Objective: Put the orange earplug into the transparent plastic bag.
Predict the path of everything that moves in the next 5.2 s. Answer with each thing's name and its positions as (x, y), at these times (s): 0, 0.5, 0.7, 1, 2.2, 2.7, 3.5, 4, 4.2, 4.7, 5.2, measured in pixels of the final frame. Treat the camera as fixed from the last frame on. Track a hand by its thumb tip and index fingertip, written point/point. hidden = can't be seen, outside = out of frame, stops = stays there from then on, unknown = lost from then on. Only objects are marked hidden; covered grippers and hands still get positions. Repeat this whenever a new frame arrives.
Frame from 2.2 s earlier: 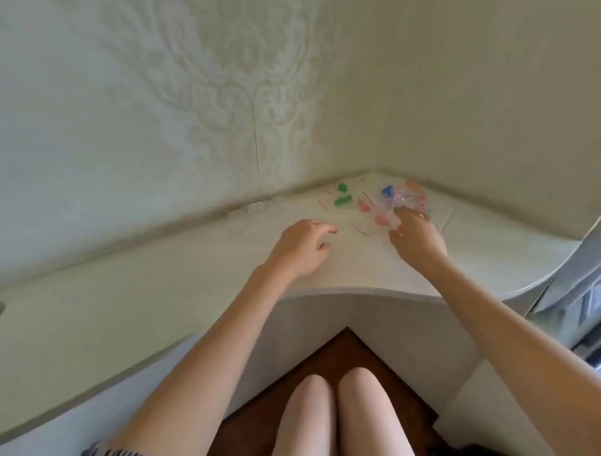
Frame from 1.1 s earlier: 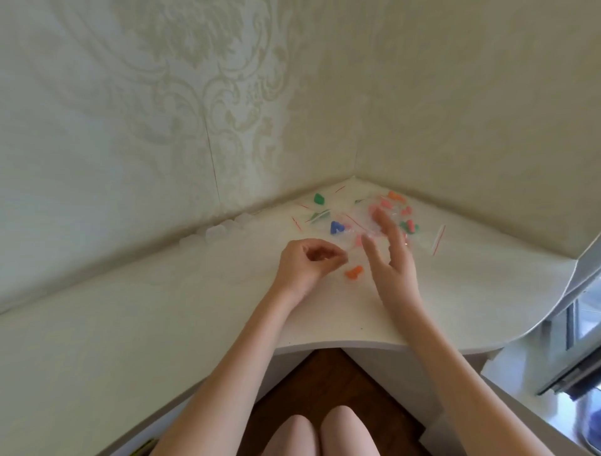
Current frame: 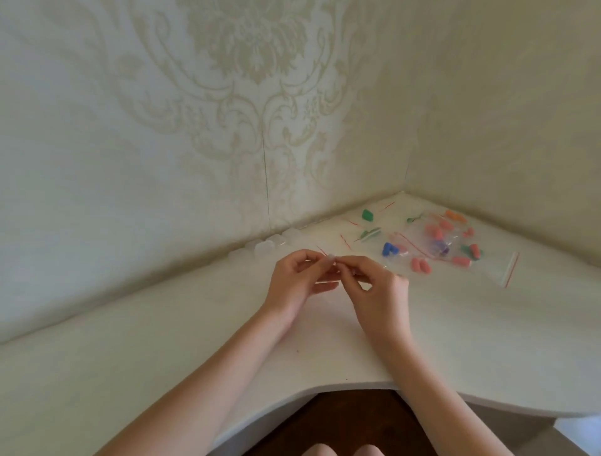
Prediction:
clear zip bag with red seal: (332, 262) (336, 267) (344, 270) (340, 268) (341, 276) (354, 266) (346, 269) (349, 270) (343, 268) (334, 269) (326, 263)
orange foam earplug: hidden hidden hidden hidden hidden hidden (343, 265) (346, 263) (338, 265) (339, 271) (362, 264)
orange foam earplug: hidden hidden hidden hidden hidden hidden hidden hidden hidden (352, 275) (374, 271)
left hand: (331, 256)/(333, 264) (334, 261)/(335, 272) (342, 268)/(336, 281) (341, 269)/(334, 286) (332, 261)/(322, 279) (341, 251)/(332, 257) (332, 259)/(324, 262) (328, 259)/(326, 264) (317, 253)/(320, 261) (309, 254)/(312, 259) (294, 254)/(289, 240)
right hand: (342, 268)/(335, 259) (339, 270)/(335, 265) (346, 270)/(349, 282) (338, 265)/(345, 288) (353, 268)/(359, 276) (359, 279)/(343, 247) (344, 264)/(328, 279) (342, 268)/(340, 267) (339, 272)/(337, 266) (339, 276)/(337, 281) (362, 267)/(357, 266)

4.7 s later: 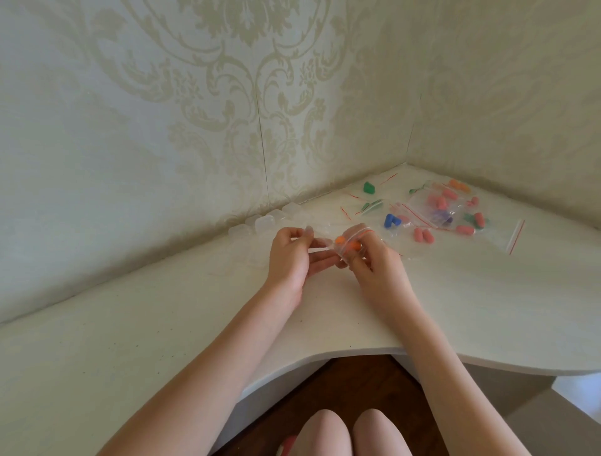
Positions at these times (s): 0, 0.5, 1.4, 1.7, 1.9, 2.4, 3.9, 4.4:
clear zip bag with red seal: (335, 239) (327, 234) (300, 229) (142, 270) (156, 269) (118, 253) stops
orange foam earplug: (340, 242) (364, 234) (330, 229) hidden hidden hidden (262, 254) (257, 253)
orange foam earplug: (354, 245) (376, 241) (337, 237) hidden hidden hidden hidden hidden
small clear plastic case: hidden hidden hidden hidden hidden (196, 259) (239, 253) (254, 255)
left hand: (309, 227)/(313, 231) (294, 227)/(289, 213) (293, 221)/(298, 218) (111, 251)/(137, 247) (136, 254)/(143, 248) (189, 261)/(193, 251) (238, 245)/(239, 239) (248, 257)/(261, 242)
right hand: (340, 247)/(338, 252) (363, 237)/(359, 237) (316, 223)/(323, 245) (306, 225)/(295, 236) (258, 251)/(256, 246) (212, 261)/(221, 234) (239, 252)/(239, 250) (272, 224)/(257, 219)

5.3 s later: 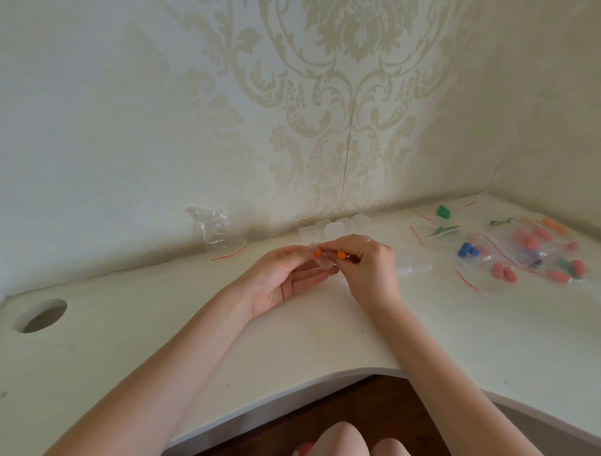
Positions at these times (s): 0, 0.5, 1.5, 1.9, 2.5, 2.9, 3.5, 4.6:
orange foam earplug: (318, 253) (317, 251) (315, 246) (315, 246) (313, 247) (310, 246) (284, 240) (267, 255)
orange foam earplug: (342, 255) (334, 255) (316, 255) (319, 255) (321, 250) (319, 249) (291, 243) (273, 255)
small clear plastic case: (324, 259) (321, 258) (318, 256) (318, 256) (318, 250) (315, 248) (287, 241) (270, 256)
clear zip bag with red seal: (445, 244) (445, 244) (445, 244) (445, 244) (445, 244) (445, 244) (445, 244) (405, 188)
blue foam earplug: (464, 249) (464, 249) (464, 249) (464, 249) (464, 249) (464, 249) (464, 249) (404, 203)
blue foam earplug: (473, 251) (473, 251) (473, 251) (473, 251) (473, 251) (473, 251) (473, 251) (412, 206)
left hand: (317, 247)/(331, 256) (321, 249)/(326, 253) (319, 244)/(324, 247) (319, 245)/(325, 250) (301, 234)/(322, 245) (316, 244)/(325, 243) (285, 233)/(289, 234) (350, 241)/(340, 219)
right hand: (330, 257)/(317, 246) (338, 235)/(333, 247) (321, 247)/(321, 250) (324, 248)/(322, 247) (342, 242)/(325, 222) (336, 247)/(325, 220) (369, 239)/(355, 221) (415, 210)/(402, 207)

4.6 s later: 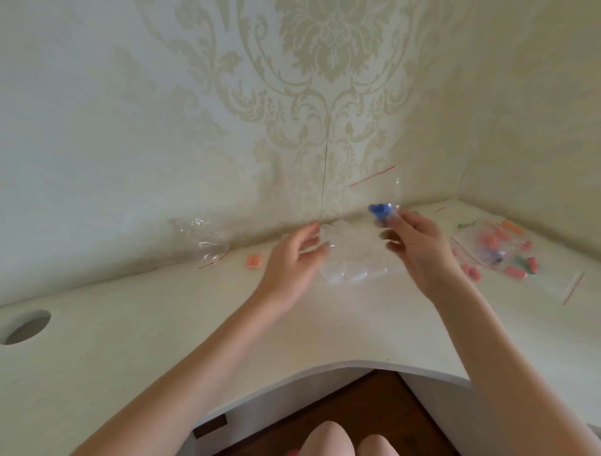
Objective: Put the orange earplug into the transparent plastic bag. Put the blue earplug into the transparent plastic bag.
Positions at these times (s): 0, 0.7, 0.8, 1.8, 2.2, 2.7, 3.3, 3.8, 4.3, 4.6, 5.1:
clear zip bag with red seal: (377, 195) (333, 232) (330, 231) (338, 241) (336, 245) (337, 241) (335, 244) (340, 234) (329, 239) stops
blue foam earplug: (377, 209) (327, 234) (324, 230) (341, 226) (338, 231) (334, 239) (328, 248) (322, 222) (316, 234) (319, 238) (323, 235)
blue foam earplug: (384, 212) (332, 247) (327, 243) (345, 230) hidden hidden hidden hidden (321, 241) stops
left hand: (329, 244)/(320, 225) (319, 237)/(323, 219) (311, 230)/(307, 209) (336, 233)/(334, 244) (329, 232)/(331, 250) (330, 231)/(328, 249) (324, 227)/(323, 249) (342, 231)/(331, 247) (308, 226)/(303, 228) stops
right hand: (387, 215)/(376, 213) (351, 216)/(346, 204) (354, 220)/(349, 212) (330, 247)/(345, 249) (337, 237)/(345, 243) (342, 234)/(345, 239) (347, 230)/(354, 235) (343, 242)/(327, 209) (326, 239)/(313, 228) (326, 239)/(324, 238) (319, 240)/(320, 240)

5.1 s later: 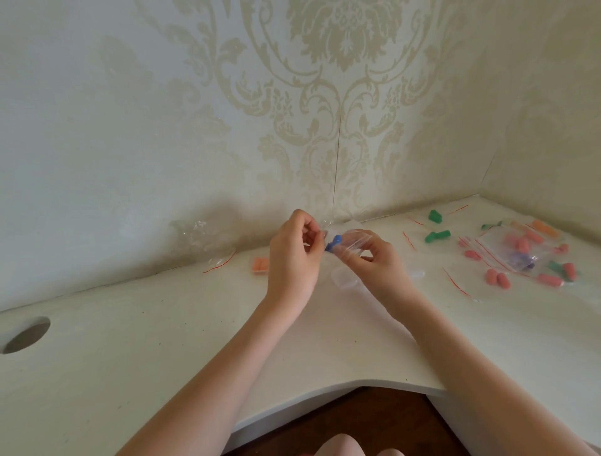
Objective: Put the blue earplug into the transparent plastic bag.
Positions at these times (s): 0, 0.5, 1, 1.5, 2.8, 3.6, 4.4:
clear zip bag with red seal: (344, 240) (339, 236) (288, 228) (232, 249) (223, 252) stops
blue foam earplug: (335, 241) (338, 237) (369, 228) (387, 239) (380, 244) (367, 255) (355, 254)
blue foam earplug: (331, 247) (332, 244) (365, 233) hidden (383, 249) hidden hidden
small clear plastic case: (346, 277) (346, 277) (346, 277) (346, 277) (340, 240) (336, 243) (325, 245)
left hand: (317, 231)/(315, 232) (310, 226)/(308, 224) (260, 211)/(263, 209) (197, 231)/(220, 214) (339, 234)/(331, 236) (331, 233)/(344, 240) (335, 231)/(332, 243)
right hand: (331, 244)/(331, 244) (336, 245)/(331, 243) (368, 233)/(370, 232) (380, 242)/(367, 242) (346, 243)/(348, 237) (338, 245)/(333, 233) (331, 251)/(331, 223)

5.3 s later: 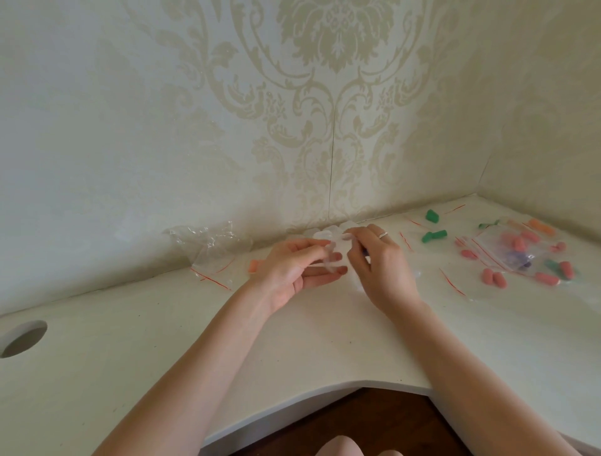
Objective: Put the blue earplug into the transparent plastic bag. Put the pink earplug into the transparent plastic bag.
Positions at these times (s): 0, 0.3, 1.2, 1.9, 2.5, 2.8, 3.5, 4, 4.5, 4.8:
blue foam earplug: hidden hidden (331, 253) (330, 251) (332, 248) (332, 247) (329, 246) (250, 232) (259, 252) (259, 252)
blue foam earplug: hidden hidden (357, 252) (368, 238) (335, 254) (335, 257) (335, 250) (298, 250) (264, 251) (264, 251)
small clear plastic case: (334, 252) (342, 256) (336, 257) (335, 255) (336, 255) (335, 255) (330, 247) (253, 231) (261, 251) (261, 251)
left hand: (335, 249)/(339, 248) (343, 253)/(351, 253) (328, 245)/(343, 250) (332, 252)/(341, 253) (330, 251)/(342, 249) (332, 250)/(342, 248) (329, 243)/(338, 242) (245, 227)/(258, 223) (252, 223)/(251, 224) (317, 248)/(311, 244)
right hand: (355, 239)/(345, 237) (367, 234)/(344, 218) (339, 254)/(328, 245) (347, 236)/(364, 235) (337, 244)/(343, 248) (338, 247)/(346, 237) (361, 225)/(346, 224) (362, 233)/(354, 227) (377, 238)/(364, 232) (442, 242)/(441, 226)

